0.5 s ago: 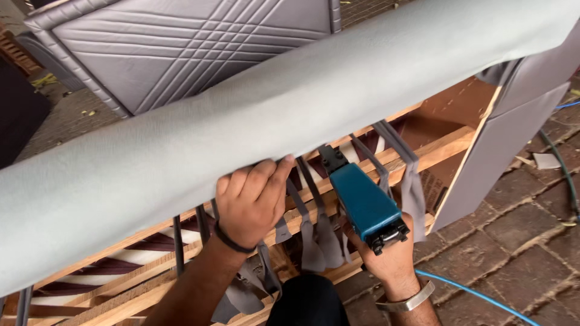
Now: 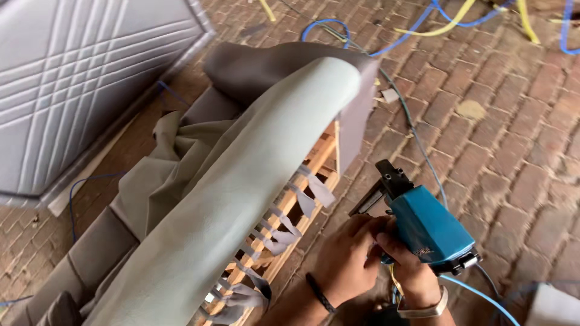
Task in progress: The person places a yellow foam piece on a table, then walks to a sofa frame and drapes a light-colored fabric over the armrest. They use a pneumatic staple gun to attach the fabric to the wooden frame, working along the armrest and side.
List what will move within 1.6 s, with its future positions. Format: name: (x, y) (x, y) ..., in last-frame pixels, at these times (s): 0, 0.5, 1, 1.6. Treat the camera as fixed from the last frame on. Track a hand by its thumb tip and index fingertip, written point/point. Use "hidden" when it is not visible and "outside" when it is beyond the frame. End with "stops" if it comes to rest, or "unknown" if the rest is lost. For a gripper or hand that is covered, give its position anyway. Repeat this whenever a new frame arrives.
teal pneumatic staple gun: (426, 225) (565, 312) outside outside
left hand: (377, 250)/(385, 222) outside outside outside
right hand: (384, 241)/(389, 233) (524, 321)/(549, 306) outside outside

